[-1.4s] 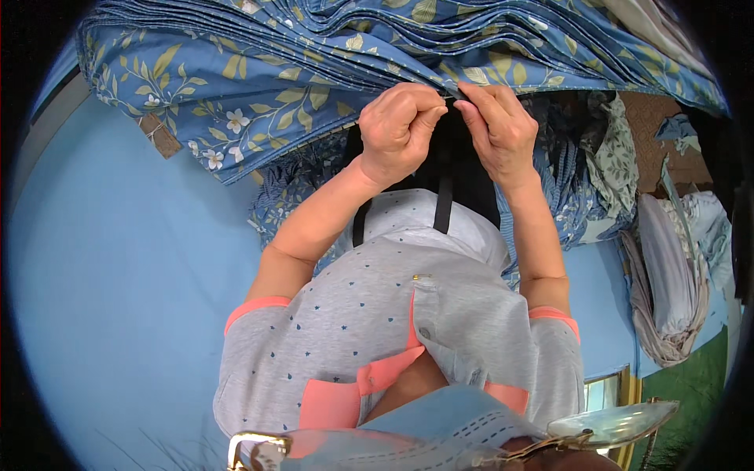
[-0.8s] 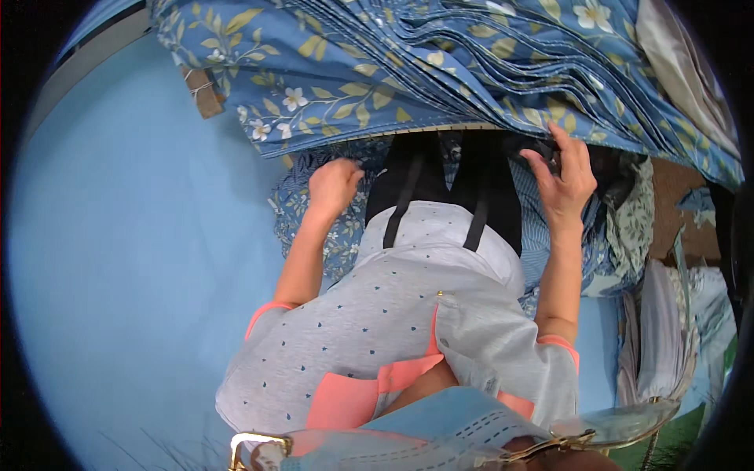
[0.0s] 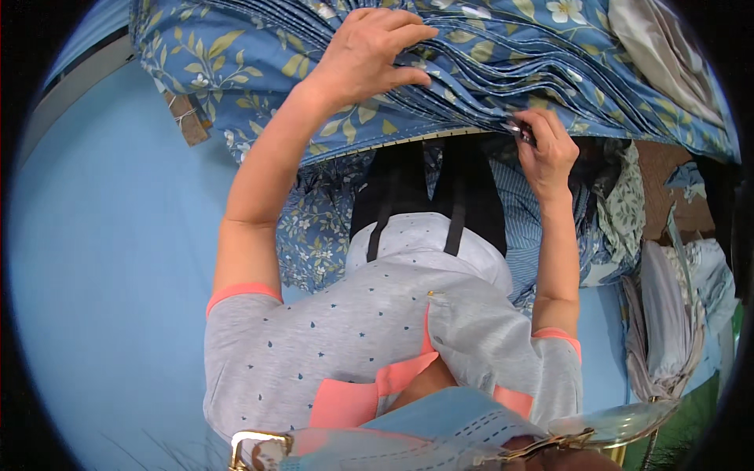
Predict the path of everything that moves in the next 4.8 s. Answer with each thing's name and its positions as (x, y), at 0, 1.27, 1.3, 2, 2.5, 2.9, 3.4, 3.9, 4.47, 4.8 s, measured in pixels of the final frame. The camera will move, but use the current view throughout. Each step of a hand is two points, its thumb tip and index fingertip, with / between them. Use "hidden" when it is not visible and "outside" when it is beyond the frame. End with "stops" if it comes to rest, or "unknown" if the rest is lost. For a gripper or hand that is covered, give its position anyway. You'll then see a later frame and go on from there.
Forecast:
stack of blue floral fabric: (442, 61) (489, 73) (491, 72) (463, 65) (472, 68) (464, 67) (443, 67) (439, 72) (454, 75) (457, 78)
small black thread snips: (521, 132) (574, 79) (574, 78) (576, 159) (558, 103) (558, 79) (584, 141) (498, 98) (506, 50) (516, 70)
left hand: (419, 77)/(430, 35) (489, 81)/(493, 61) (486, 72)/(486, 54) (451, 28)/(435, 24) (471, 35)/(454, 31) (460, 39)/(447, 32) (456, 23)/(438, 22) (461, 25)/(439, 25) (464, 54)/(465, 38) (458, 48)/(454, 42)
right hand: (525, 130)/(522, 113) (565, 77)/(575, 71) (564, 77)/(574, 70) (558, 139)/(570, 127) (564, 108)/(563, 94) (567, 83)/(566, 73) (563, 108)/(566, 98) (484, 96)/(493, 86) (508, 59)/(511, 50) (509, 74)/(521, 67)

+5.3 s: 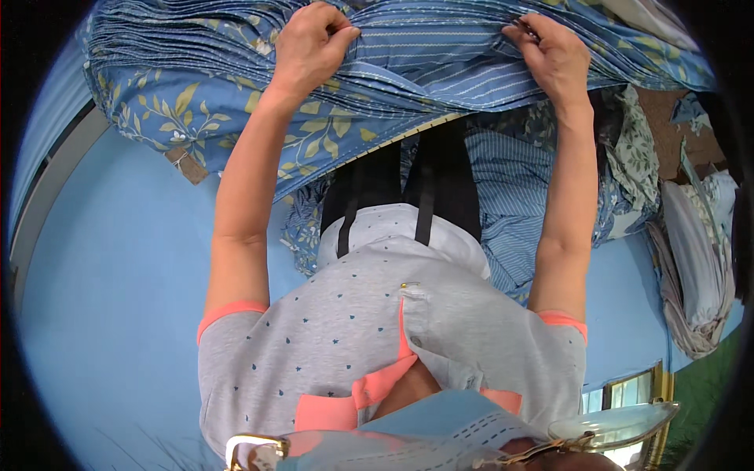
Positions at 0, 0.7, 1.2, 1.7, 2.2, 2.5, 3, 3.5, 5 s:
stack of blue floral fabric: (395, 61) (414, 64) (398, 63) (384, 69) (384, 77) (388, 72) (384, 71) (386, 56) (389, 61)
small black thread snips: (525, 29) (522, 23) (550, 93) (501, 85) (468, 61) (477, 111) (485, 68) (505, 72) (483, 74)
left hand: (352, 30)/(341, 31) (400, 98)/(400, 85) (383, 39)/(375, 39) (370, 22)/(361, 33) (372, 52)/(371, 48) (374, 97)/(374, 80) (360, 76)/(351, 68) (363, 25)/(350, 28) (359, 54)/(351, 53)
right hand: (512, 28)/(520, 23) (500, 23)/(522, 28) (521, 65)/(533, 54) (477, 79)/(486, 62) (454, 66)/(460, 52) (467, 111)/(468, 94) (482, 62)/(476, 51) (472, 52)/(476, 42) (483, 69)/(478, 54)

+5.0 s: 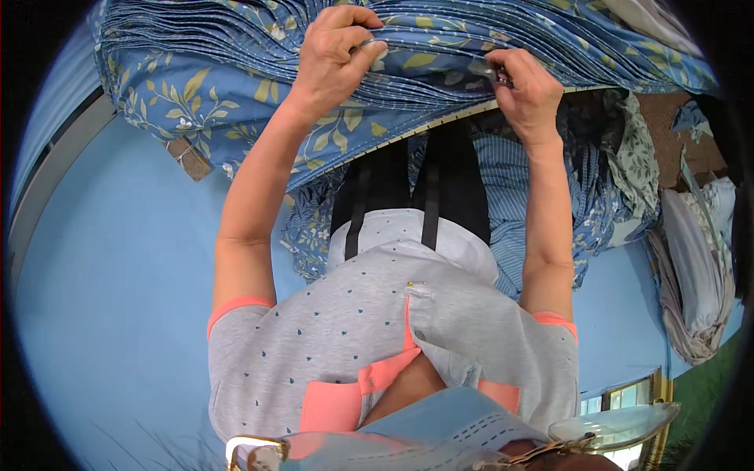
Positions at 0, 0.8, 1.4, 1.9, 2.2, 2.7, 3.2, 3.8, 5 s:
stack of blue floral fabric: (406, 57) (405, 57) (397, 66) (404, 64) (409, 57) (424, 53) (424, 54) (431, 55) (425, 52)
small black thread snips: (497, 74) (462, 91) (455, 104) (522, 131) (550, 161) (502, 93) hidden hidden (525, 74)
left hand: (378, 48)/(369, 46) (377, 27)/(359, 37) (375, 31)/(358, 40) (379, 40)/(363, 45) (373, 41)/(362, 39) (363, 27)/(352, 27) (374, 44)/(364, 42) (428, 91)/(435, 89) (447, 83)/(441, 80)
right hand: (497, 69)/(493, 55) (455, 94)/(455, 79) (460, 101)/(448, 84) (506, 108)/(506, 112) (545, 145)/(553, 135) (496, 91)/(502, 77) (515, 118)/(522, 114) (520, 90)/(505, 66) (520, 69)/(505, 51)

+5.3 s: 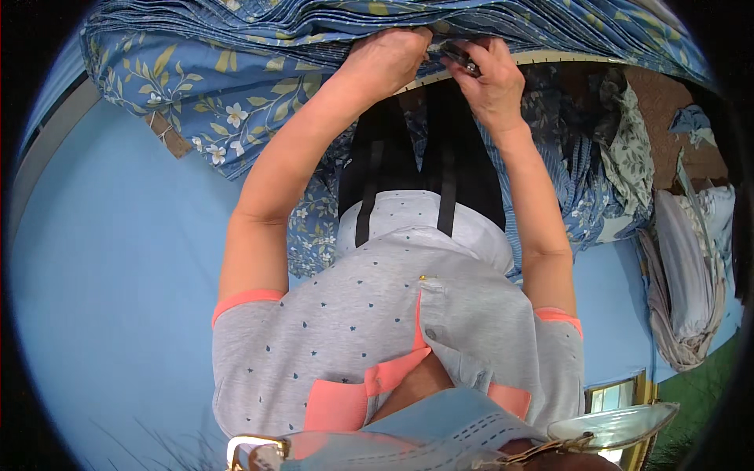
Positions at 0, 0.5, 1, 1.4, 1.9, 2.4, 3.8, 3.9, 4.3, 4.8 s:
stack of blue floral fabric: (395, 19) (373, 22) (365, 22) (362, 24) (364, 24) (367, 25) (366, 29) (365, 25) (362, 25) (351, 27)
small black thread snips: (461, 59) (445, 52) (430, 55) (457, 73) (469, 100) (505, 117) (493, 16) (501, 15) (460, 42) (412, 21)
left hand: (424, 57)/(422, 45) (405, 54)/(404, 44) (396, 49)/(398, 38) (406, 56)/(408, 41) (401, 47)/(399, 48) (357, 66)/(360, 64) (328, 5)/(322, 6) outside outside outside
right hand: (452, 64)/(457, 46) (431, 54)/(436, 40) (430, 55)/(428, 43) (438, 55)/(444, 61) (464, 97)/(468, 92) (499, 115)/(501, 102) (482, 12)/outside (485, 11)/outside (452, 30)/(451, 12) (409, 20)/(402, 4)

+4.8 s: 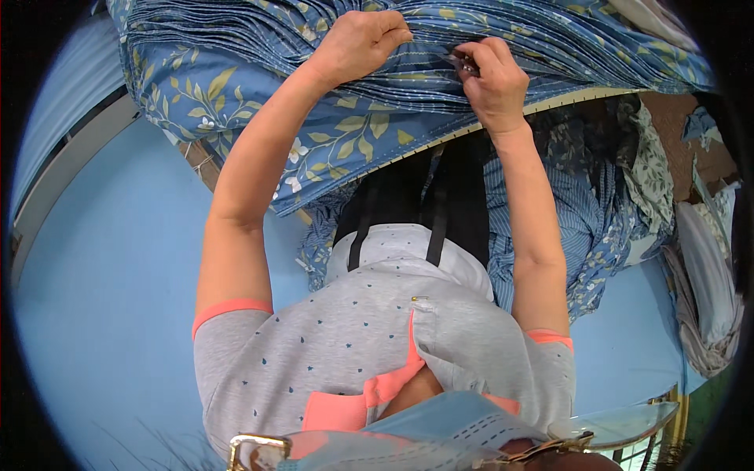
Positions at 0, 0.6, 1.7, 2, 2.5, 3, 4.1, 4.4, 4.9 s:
stack of blue floral fabric: (412, 68) (409, 66) (421, 67) (424, 66) (431, 67) (434, 68) (435, 72) stops
small black thread snips: (467, 65) (567, 161) (497, 58) (482, 56) (471, 60) (582, 128) (495, 78) (484, 83) (545, 127)
left hand: (408, 36)/(399, 34) (399, 39)/(392, 38) (416, 54)/(410, 51) (417, 63)/(414, 59) (416, 71)/(421, 67) (425, 60)/(425, 59) (461, 60)/(459, 57) (468, 61)/(465, 61) (467, 65)/(464, 66)
right hand: (463, 64)/(459, 49) (554, 145)/(560, 146) (476, 53)/(485, 40) (471, 52)/(474, 39) (474, 57)/(470, 42) (565, 106)/(569, 108) (481, 71)/(490, 58) (478, 76)/(484, 63) (529, 104)/(534, 104)

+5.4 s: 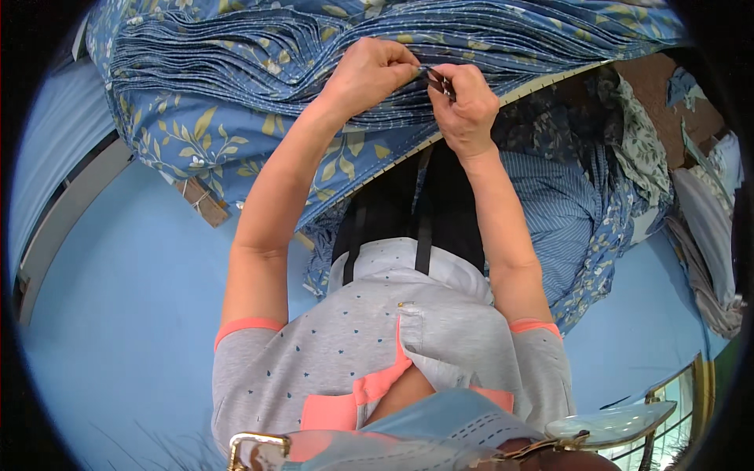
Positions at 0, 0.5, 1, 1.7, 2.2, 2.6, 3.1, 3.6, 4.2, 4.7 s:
stack of blue floral fabric: (389, 77) (384, 79) (387, 81) (386, 81) (385, 90) (377, 92) (372, 86) (359, 93) (364, 95) (381, 85)
small black thread snips: (441, 82) (464, 98) (485, 144) (474, 98) (485, 128) (480, 112) (491, 55) (492, 55) (491, 56) (482, 57)
left hand: (413, 73)/(413, 69) (415, 72)/(415, 65) (406, 77)/(399, 74) (419, 97)/(409, 92) (377, 113)/(371, 95) (349, 77)/(339, 72) (337, 69)/(334, 64) (308, 131)/(303, 124) (323, 121)/(318, 109) (313, 116)/(303, 118)
right hand: (432, 76)/(437, 70) (439, 82)/(444, 81) (472, 135)/(476, 125) (456, 95)/(459, 80) (465, 119)/(466, 108) (465, 99)/(460, 85) (464, 49)/(470, 45) (465, 49)/(474, 48) (469, 48)/(477, 49) (456, 54)/(467, 51)

